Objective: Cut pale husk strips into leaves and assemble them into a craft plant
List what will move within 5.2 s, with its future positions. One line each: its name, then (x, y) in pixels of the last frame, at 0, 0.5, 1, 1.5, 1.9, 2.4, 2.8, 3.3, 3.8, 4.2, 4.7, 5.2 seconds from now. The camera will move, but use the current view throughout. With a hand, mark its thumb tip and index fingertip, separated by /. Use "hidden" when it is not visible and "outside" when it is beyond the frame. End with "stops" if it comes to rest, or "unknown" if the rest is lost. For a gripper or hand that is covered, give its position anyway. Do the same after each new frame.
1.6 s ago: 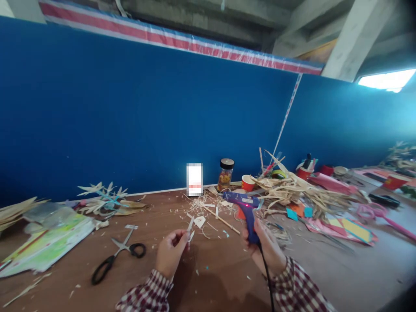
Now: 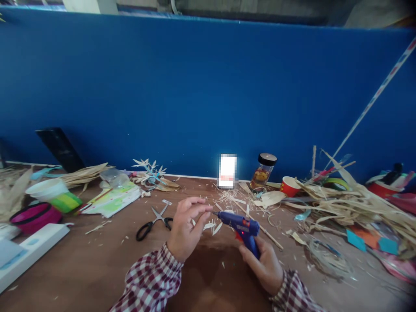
blue hot glue gun: (244, 229) (240, 235) (253, 217) (243, 227) (241, 231) (239, 232) (239, 232) (241, 229) (238, 232) (240, 229) (258, 214) (277, 210)
left hand: (206, 212)/(212, 207) (213, 219)/(218, 217) (210, 221)/(215, 222) (208, 217)/(215, 212) (209, 218)/(216, 213) (209, 219)/(217, 214) (209, 219)/(214, 220) (208, 218)/(215, 215) (210, 220)/(216, 217) (211, 222)/(216, 222) (209, 219)/(213, 219) (227, 187)/(230, 191)
right hand: (240, 246)/(238, 239) (237, 252)/(232, 241) (248, 234)/(247, 238) (240, 246)/(239, 243) (237, 250)/(235, 243) (238, 251)/(233, 239) (237, 251)/(233, 239) (238, 248)/(236, 240) (237, 251)/(233, 239) (238, 250)/(235, 241) (252, 228)/(252, 232) (269, 220)/(268, 222)

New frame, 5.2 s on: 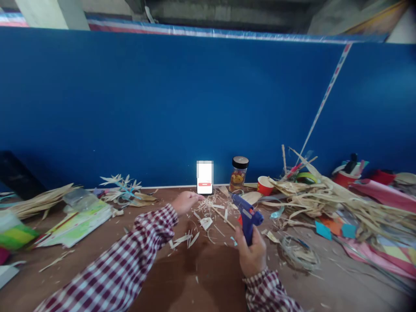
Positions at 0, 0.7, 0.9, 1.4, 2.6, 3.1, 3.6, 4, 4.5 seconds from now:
blue hot glue gun: (247, 215) (249, 213) (244, 214) (230, 223) (224, 227) (225, 227) (225, 227) (224, 226) (219, 225)
left hand: (200, 196)/(205, 199) (207, 193)/(207, 197) (200, 198)/(201, 201) (182, 233)/(185, 238) (171, 240)/(169, 245) (165, 238)/(165, 242) (178, 233)/(178, 228) (182, 231)/(180, 235) (178, 230)/(177, 232)
right hand: (238, 227)/(240, 227) (241, 223)/(239, 230) (239, 224)/(236, 233) (235, 234)/(226, 238) (221, 244)/(223, 250) (220, 247)/(216, 238) (219, 247)/(216, 238) (221, 242)/(216, 241) (214, 240)/(209, 236)

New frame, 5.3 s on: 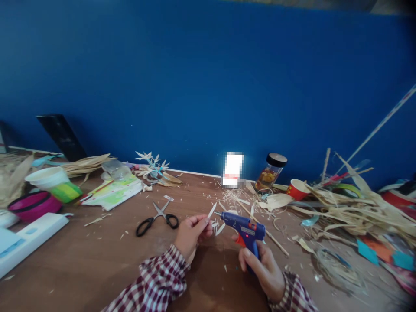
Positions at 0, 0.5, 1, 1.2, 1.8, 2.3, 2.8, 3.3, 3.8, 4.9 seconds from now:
blue hot glue gun: (248, 231) (245, 234) (244, 234) (244, 234) (246, 234) (245, 234) (244, 234) (244, 234) (278, 230) (352, 277)
right hand: (244, 247)/(236, 239) (240, 251)/(232, 241) (238, 252)/(231, 241) (237, 254)/(231, 242) (240, 255)/(233, 243) (239, 253)/(232, 239) (238, 254)/(233, 237) (239, 254)/(233, 239) (278, 251)/(269, 241) (364, 298)/(360, 276)

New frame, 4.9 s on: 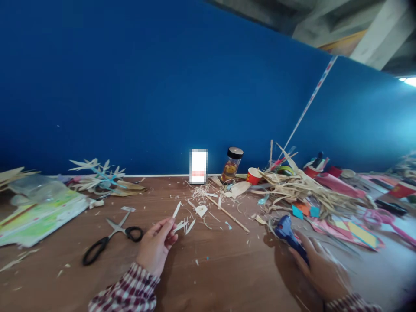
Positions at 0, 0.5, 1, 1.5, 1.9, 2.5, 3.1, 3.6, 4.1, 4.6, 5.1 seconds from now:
pale husk leaf with thin stem: (177, 210) (173, 208) (138, 199) (149, 202) (164, 205) (175, 210) (178, 211) stops
small pale husk leaf: (180, 226) (180, 226) (180, 226) (177, 228) (179, 227) (181, 221) (183, 220) (186, 215) stops
left hand: (172, 221)/(173, 220) (171, 218)/(170, 218) (139, 209)/(139, 209) (149, 211)/(148, 210) (163, 214)/(162, 214) (174, 220)/(172, 219) (175, 224)/(175, 220) stops
right hand: (295, 246)/(292, 231) (235, 255)/(225, 248) (202, 203)/(201, 201) (180, 225)/(180, 226) (183, 222)/(181, 223) (180, 221)/(178, 218) (183, 215)/(182, 219) (182, 216)/(183, 221) (182, 216)/(184, 221) (182, 215)/(184, 221) (181, 217)/(180, 221)

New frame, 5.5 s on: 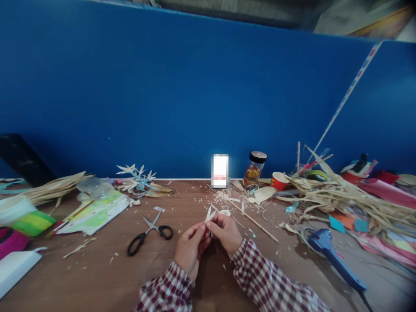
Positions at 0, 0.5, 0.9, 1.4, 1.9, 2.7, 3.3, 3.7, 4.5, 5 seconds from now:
left hand: (206, 225)/(205, 223) (206, 226)/(205, 224) (209, 227)/(207, 225) (209, 226)/(207, 225) (211, 227)/(208, 225) (211, 227)/(209, 227) (213, 229)/(210, 228) (210, 227)/(208, 227) (212, 229)/(209, 228) (207, 230)/(210, 226)
right hand: (207, 222)/(207, 225) (210, 218)/(211, 213) stops

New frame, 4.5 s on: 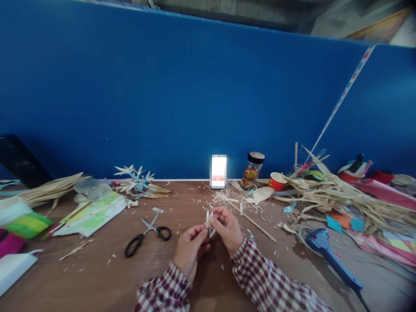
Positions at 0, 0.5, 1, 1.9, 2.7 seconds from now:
right hand: (211, 218)/(212, 212) (211, 217)/(212, 213) (213, 217)/(215, 209) (213, 216)/(215, 210) (217, 212)/(214, 211)

